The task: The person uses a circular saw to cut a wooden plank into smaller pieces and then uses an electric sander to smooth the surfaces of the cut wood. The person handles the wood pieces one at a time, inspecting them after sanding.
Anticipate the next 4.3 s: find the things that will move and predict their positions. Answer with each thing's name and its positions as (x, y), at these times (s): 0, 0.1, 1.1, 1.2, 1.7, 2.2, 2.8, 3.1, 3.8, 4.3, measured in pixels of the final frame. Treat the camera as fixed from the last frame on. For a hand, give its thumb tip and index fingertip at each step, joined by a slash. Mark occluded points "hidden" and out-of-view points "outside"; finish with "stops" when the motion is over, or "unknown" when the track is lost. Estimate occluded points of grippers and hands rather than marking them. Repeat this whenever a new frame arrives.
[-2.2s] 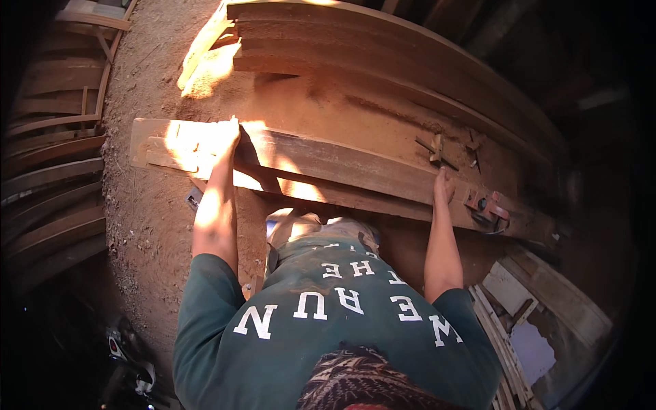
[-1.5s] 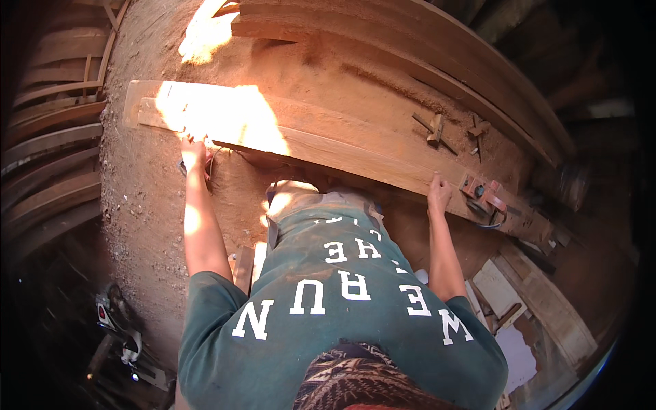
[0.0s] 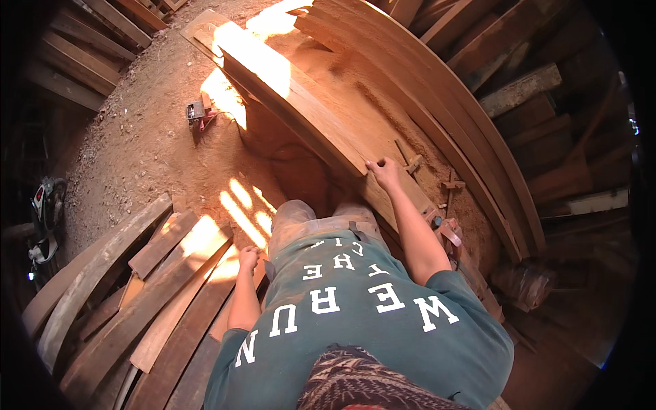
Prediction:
thick wooden plank: (290, 97) (288, 95) (300, 106) stops
red electric planer with blue knob: (446, 231) (446, 231) (446, 231) (446, 231) (446, 231) (435, 233) (407, 210) (401, 209) (406, 207) (389, 205)
metal try square: hidden hidden (451, 264) (452, 264) (460, 269) (469, 274) hidden hidden hidden hidden
small white wax stick: hidden hidden (437, 204) (437, 204) (437, 204) (437, 204) (437, 204) (427, 210) (444, 196) (443, 177)
left hand: (254, 244)/(254, 244) (254, 244)/(254, 243) (303, 238)/(297, 232) (318, 239)/(311, 232) (352, 245)/(349, 236) (350, 246)/(347, 238) (393, 230)/(385, 218) (393, 240)/(387, 230) (382, 197)/(387, 204) (357, 199)/(367, 199)
right hand: (365, 160)/(374, 165) (362, 158)/(372, 163) (445, 270)/(447, 269) (440, 269)/(441, 269) (438, 271)/(443, 273) (437, 246)/(444, 243) (435, 203)/(437, 204) (422, 211)/(425, 205) (437, 195)/(439, 193) (439, 175)/(438, 170)

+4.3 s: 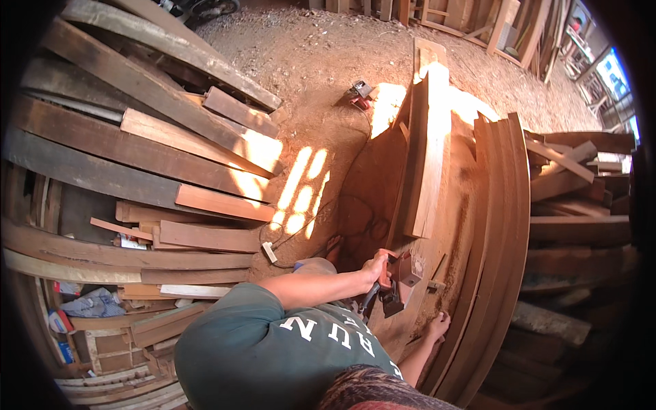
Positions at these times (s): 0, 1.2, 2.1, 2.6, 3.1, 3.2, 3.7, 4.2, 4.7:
red electric planer with blue knob: (398, 281) (371, 270) (366, 270) (365, 270) (366, 269) (369, 270) (415, 274) (437, 266) (433, 237)
small white wax stick: (442, 316) (376, 277) (402, 274) (399, 298) (396, 319) (392, 330) (390, 336) stops
left hand: (384, 253)/(388, 262) (344, 261)/(357, 260) (341, 258)/(349, 265) (345, 259)/(356, 267) (343, 253)/(352, 258) (349, 251)/(357, 258) (408, 298)/(427, 259) (393, 262)/(394, 246) (276, 261)/(272, 265)
right hand: (441, 311)/(444, 309) (378, 280)/(379, 274) (396, 272)/(397, 269) (376, 289)/(378, 287) (395, 320)/(397, 322) (391, 329)/(394, 331) (424, 287)/(428, 283) (431, 273)/(435, 270) (427, 251)/(431, 249)

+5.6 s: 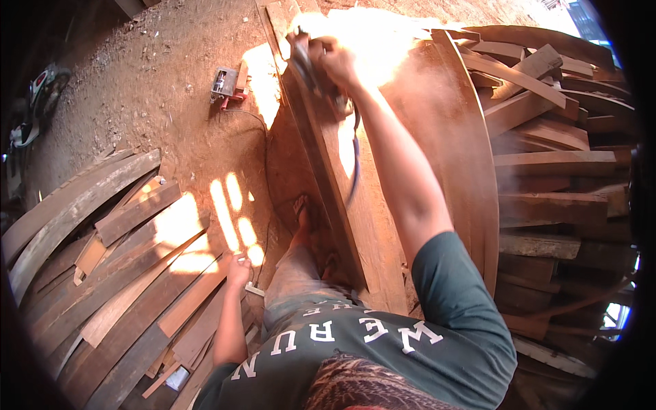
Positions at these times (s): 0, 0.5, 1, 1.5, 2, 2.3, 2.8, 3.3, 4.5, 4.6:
red electric planer with blue knob: (316, 70) (337, 146) (390, 296) (359, 179) (311, 58) (318, 80) (386, 280) (410, 315) (413, 302) (412, 302)
left hand: (247, 259)/(243, 254) (292, 176)/(287, 161) (381, 289)/(385, 277) (319, 175)/(303, 158) (276, 244)/(269, 234) (280, 233)/(273, 223) (332, 244)/(345, 226) (333, 269)/(350, 261) (318, 324)/(394, 295) (318, 325)/(397, 296)
right hand: (315, 50)/(310, 46) (344, 122)/(342, 129) (390, 315)/(393, 306) (369, 193)/(368, 188) (304, 28)/(301, 27) (316, 48)/(316, 53) (388, 296)/(389, 285) (402, 330)/(408, 321) (409, 315)/(414, 304) (409, 315)/(414, 305)

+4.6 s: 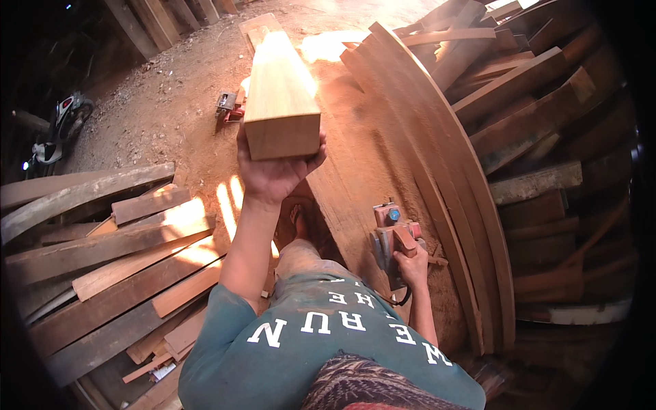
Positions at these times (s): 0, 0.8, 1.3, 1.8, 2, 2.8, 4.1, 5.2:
thick wooden plank: (280, 94) (287, 107) (289, 144) (292, 150) (298, 139) (298, 118) (314, 143) (301, 108)
red electric planer with blue knob: (396, 238) (394, 240) (383, 250) (385, 258) (384, 259) (382, 258) (384, 257) (320, 121)
left hand: (240, 126)/(303, 110) (245, 137)/(307, 123) (275, 203)/(306, 197) (280, 203)/(302, 203) (271, 183)/(300, 177) (261, 142)/(296, 139) (345, 205)/(311, 188) (261, 255)/(258, 258)
right hand: (395, 254)/(399, 243) (393, 257)/(397, 243) (387, 269)/(389, 258) (387, 281)/(391, 269) (385, 280)/(389, 268) (385, 279)/(389, 268) (385, 275)/(388, 267) (323, 131)/(327, 130)

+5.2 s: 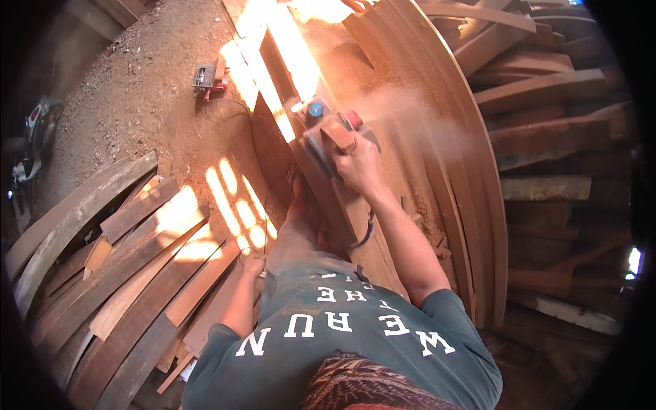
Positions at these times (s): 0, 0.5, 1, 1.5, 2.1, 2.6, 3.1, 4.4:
thick wooden plank: (311, 128) (311, 128) (311, 128) (311, 128) (311, 128) (315, 113) (310, 140) (342, 148)
red electric planer with blue knob: (332, 133) (283, 11) (326, 126) (341, 171) (293, 24) (359, 178) (406, 258) (383, 247)
left hand: (265, 256)/(262, 256) (246, 212)/(242, 210) (261, 231)/(254, 228) (278, 236)/(269, 235) (259, 221)/(253, 219) (313, 127)/(285, 120) (303, 137)/(269, 122) (338, 136)/(317, 112)
right hand: (338, 149)/(341, 143) (278, 4)/(282, 7) (332, 140)/(333, 135) (353, 187)/(355, 175) (291, 16)/(296, 20) (364, 197)/(366, 190) (402, 279)/(407, 269) (384, 270)/(388, 264)

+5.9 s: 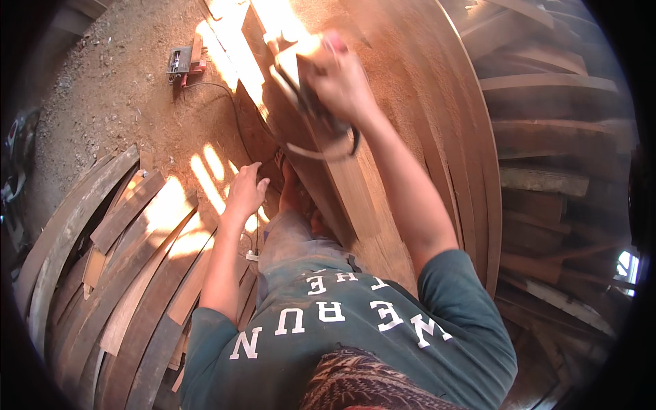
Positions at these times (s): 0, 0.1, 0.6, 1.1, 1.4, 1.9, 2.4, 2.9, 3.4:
thick wooden plank: (316, 143) (316, 143) (316, 143) (319, 116) (315, 116) (315, 127) (325, 145) (295, 136) (297, 140)
red electric planer with blue knob: (308, 82) (330, 126) (362, 203) (287, 29) outside (335, 110) (401, 270) (410, 254) (403, 247)
left hand: (266, 180)/(258, 164) (267, 181)/(259, 163) (345, 262)/(342, 252) (338, 242)/(362, 226) (338, 246)/(362, 228) (309, 192)/(309, 174) (339, 148)/(284, 124) (294, 162)/(267, 133) (307, 161)/(268, 135)
right hand: (318, 76)/(314, 64) (343, 148)/(341, 137) (369, 227)/(372, 214) (284, 18)/(278, 12) outside (335, 122)/(336, 115) (398, 290)/(403, 280) (405, 271)/(410, 263) (398, 267)/(403, 259)

